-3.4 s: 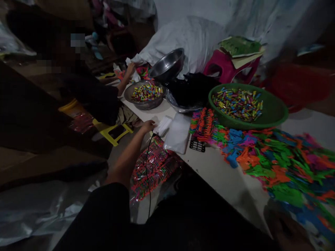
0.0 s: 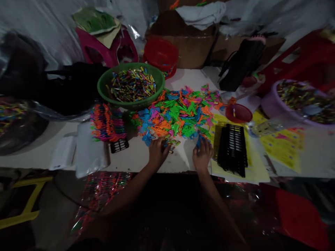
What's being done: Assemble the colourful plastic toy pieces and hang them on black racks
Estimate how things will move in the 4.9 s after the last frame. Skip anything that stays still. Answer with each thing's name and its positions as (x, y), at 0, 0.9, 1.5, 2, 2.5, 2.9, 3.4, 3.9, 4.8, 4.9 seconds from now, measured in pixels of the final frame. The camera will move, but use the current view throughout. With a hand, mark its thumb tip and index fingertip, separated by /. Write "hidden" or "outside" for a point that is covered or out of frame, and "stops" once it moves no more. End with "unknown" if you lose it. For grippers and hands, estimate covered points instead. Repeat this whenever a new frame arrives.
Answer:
handful of small colourful toy darts: (170, 145) (165, 149) (159, 150) (149, 151) (153, 154) (151, 153) (154, 157) (168, 156) (169, 160) (164, 155)
blue plastic toy gun: hidden hidden hidden hidden hidden (183, 143) (185, 141) (189, 155) (186, 155) (209, 145)
left hand: (170, 147)/(165, 137) (165, 155)/(160, 143) (155, 155)/(152, 152) (154, 151)/(154, 152) (159, 152)/(159, 154) (161, 154)/(159, 151) (165, 158)/(162, 155) (180, 160)/(177, 154) (180, 162)/(177, 161) (174, 157)/(170, 156)
right hand: (194, 147)/(197, 140) (213, 146)/(218, 138) (169, 152)/(171, 151) (163, 156)/(166, 156) (162, 155)/(162, 155) (168, 155)/(167, 153) (181, 141)/(187, 141) (187, 154)/(186, 155) (188, 153)/(187, 157) (205, 144)/(203, 148)

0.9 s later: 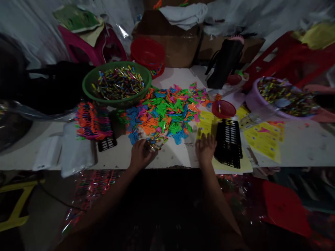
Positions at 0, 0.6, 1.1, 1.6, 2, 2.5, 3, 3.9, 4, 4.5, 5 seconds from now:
handful of small colourful toy darts: (152, 146) (147, 146) (137, 148) (139, 150) (138, 149) (140, 153) (153, 152) (154, 155) (150, 151) (148, 152) (154, 149)
blue plastic toy gun: hidden hidden hidden hidden (170, 139) (172, 137) (172, 149) (168, 148) (192, 139) (205, 123) (205, 123)
green plastic toy gun: hidden hidden hidden hidden hidden hidden hidden hidden hidden (186, 131) (165, 148)
left hand: (152, 151)/(147, 140) (143, 152)/(140, 149) (142, 147)/(143, 149) (146, 148)/(146, 150) (147, 149)/(146, 148) (151, 154)/(149, 151) (164, 154)/(163, 150) (164, 156)/(162, 155) (159, 152)/(156, 152) (158, 152)/(157, 151) (161, 149)/(164, 146)
right hand: (198, 140)/(203, 133) (157, 149)/(159, 147) (151, 153)/(153, 152) (149, 151)/(150, 151) (155, 151)/(155, 149) (168, 137)/(174, 137) (171, 148)/(171, 150) (173, 147)/(173, 152) (189, 139)/(188, 143) (179, 134)/(184, 134) (163, 151)/(166, 143)

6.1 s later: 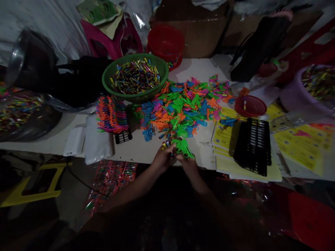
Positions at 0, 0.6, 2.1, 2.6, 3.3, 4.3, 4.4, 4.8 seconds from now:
handful of small colourful toy darts: (166, 145) (171, 149) (175, 143) (173, 145) (172, 148) (176, 142) (178, 142) (175, 143)
green plastic toy gun: (183, 147) (189, 151) (220, 136) stops
orange plastic toy gun: hidden hidden (202, 139) (197, 143) (195, 144) hidden hidden hidden
blue plastic toy gun: hidden hidden (197, 138) (191, 139) (190, 139) (204, 130) (197, 136) (192, 137)
left hand: (176, 143)/(174, 145) (181, 153)/(178, 147) (182, 144)/(183, 148) (184, 147)/(181, 142) (181, 148)/(181, 146) (185, 143)/(182, 139) (189, 144)/(187, 141) (185, 146)/(182, 141)
right hand: (179, 151)/(178, 144) (183, 150)/(184, 154) (196, 140)/(194, 142) (193, 143)/(190, 149) (189, 145)/(186, 151) (203, 132)/(205, 135) (193, 138)/(198, 138) (191, 137)/(191, 141)

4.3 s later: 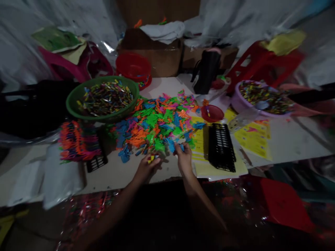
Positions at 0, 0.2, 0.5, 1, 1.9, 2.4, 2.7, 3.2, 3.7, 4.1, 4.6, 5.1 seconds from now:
handful of small colourful toy darts: (152, 159) (153, 159) (150, 161) (149, 159) (150, 160) (151, 164) (154, 162) (139, 156) (144, 155) (146, 159) (146, 160) (148, 161)
blue plastic toy gun: (174, 143) (168, 150) (165, 152) (182, 141) (185, 140) stops
green plastic toy gun: hidden hidden hidden hidden (165, 150) (164, 153) (173, 148) hidden hidden hidden hidden hidden
green plastic toy gun: hidden hidden hidden hidden hidden hidden hidden (156, 147) (164, 146) (160, 150) (163, 151) (164, 151)
left hand: (160, 159)/(158, 155) (163, 160)/(163, 156) (160, 162)/(158, 157) (154, 158)/(155, 157) (158, 160)/(160, 156) (159, 163)/(162, 161) (161, 163)/(160, 158) (146, 154)/(147, 159) (150, 151)/(150, 148) (154, 158)/(150, 154) (153, 159)/(154, 155) (155, 160)/(155, 153)
right hand: (175, 144)/(179, 147) (167, 153)/(172, 151) (165, 152)/(166, 155) (176, 144)/(179, 145) (164, 154)/(164, 161) (162, 159)/(159, 162) (172, 150)/(172, 152) (158, 150)/(162, 155) (163, 154)/(165, 162) (160, 158)/(162, 165) (161, 159)/(164, 167) (164, 159)/(167, 167)

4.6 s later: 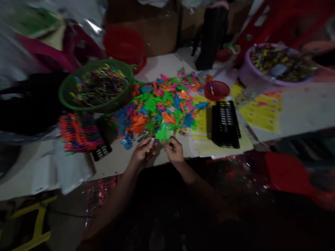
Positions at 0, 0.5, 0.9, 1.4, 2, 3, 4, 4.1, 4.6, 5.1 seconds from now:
handful of small colourful toy darts: (148, 143) (151, 144) (148, 144) (144, 136) (135, 138) (141, 146) (141, 149) (141, 146) (143, 144) (144, 145)
green plastic toy gun: (164, 133) (165, 133) (163, 133) (189, 121) hidden hidden hidden hidden hidden hidden
orange plastic toy gun: hidden hidden hidden (168, 119) (169, 118) (166, 129) (166, 129) (166, 128) (157, 138) (156, 141)
left hand: (155, 141)/(155, 138) (157, 142)/(157, 136) (154, 141)/(156, 136) (153, 137)/(147, 131) (138, 134)/(140, 135) (142, 136)/(142, 144) (143, 141)/(145, 143) (144, 140)/(147, 141) (155, 141)/(151, 140) (155, 144)/(154, 141)
right hand: (163, 141)/(167, 148) (166, 141)/(169, 148) (163, 142)/(167, 149) (186, 126)/(191, 125) (172, 124)/(173, 127) (147, 146)/(147, 149) (168, 134)/(167, 127) (173, 131)/(171, 125) (158, 139)/(157, 135) (160, 136)/(159, 139)

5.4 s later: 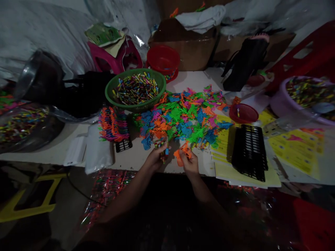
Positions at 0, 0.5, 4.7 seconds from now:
orange plastic toy gun: (182, 153) (185, 151) (218, 129)
left hand: (169, 144)/(169, 143) (175, 153)/(172, 147) unknown
right hand: (180, 151)/(179, 154) (184, 148)/(182, 149) (197, 143)/(195, 136)

